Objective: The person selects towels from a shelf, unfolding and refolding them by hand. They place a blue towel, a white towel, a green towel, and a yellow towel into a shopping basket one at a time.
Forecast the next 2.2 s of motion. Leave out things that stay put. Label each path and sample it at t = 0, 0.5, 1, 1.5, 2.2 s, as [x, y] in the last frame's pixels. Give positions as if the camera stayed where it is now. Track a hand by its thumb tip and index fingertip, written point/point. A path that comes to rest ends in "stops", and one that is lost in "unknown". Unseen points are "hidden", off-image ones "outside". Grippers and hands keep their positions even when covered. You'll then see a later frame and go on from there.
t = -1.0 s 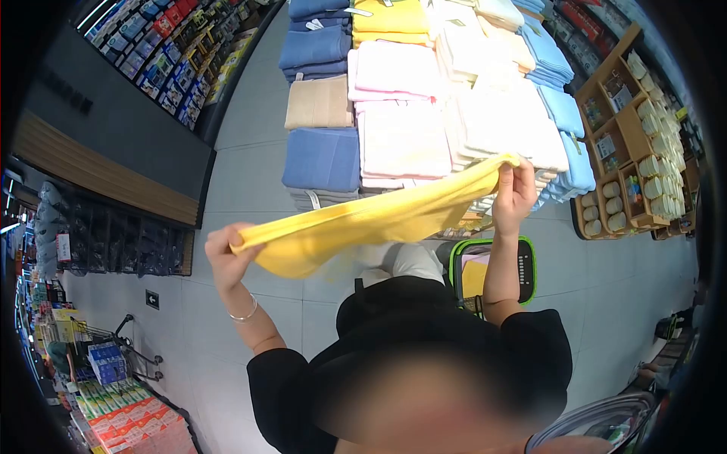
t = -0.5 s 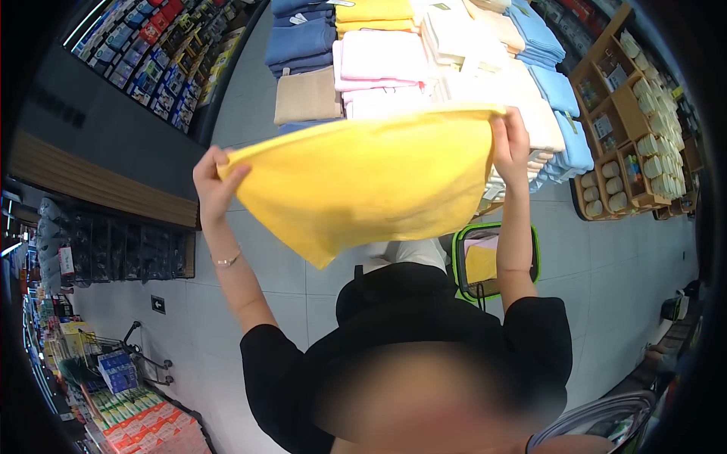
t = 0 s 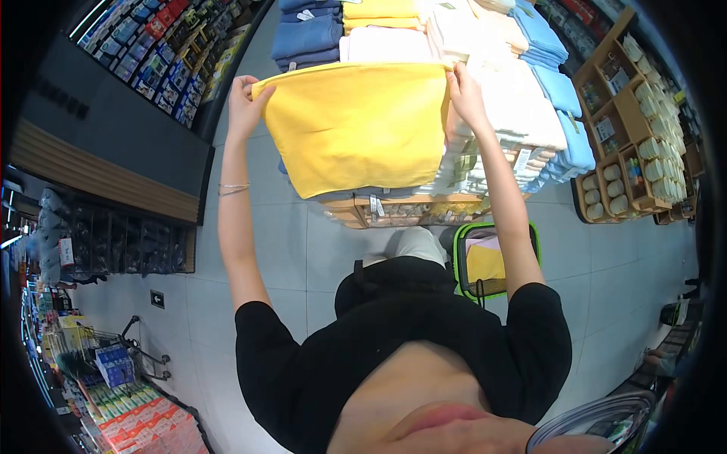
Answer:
yellow towel: [359, 125] [350, 166] [369, 159] [362, 170] [365, 200]
left hand: [271, 85]/[263, 90] [266, 130]/[264, 134] [338, 180]/[342, 191] [343, 189]/[343, 197] [315, 182]/[310, 178]
right hand: [450, 73]/[452, 72] [452, 93]/[448, 96] [371, 183]/[376, 179] [362, 210]/[366, 203] [400, 213]/[385, 168]

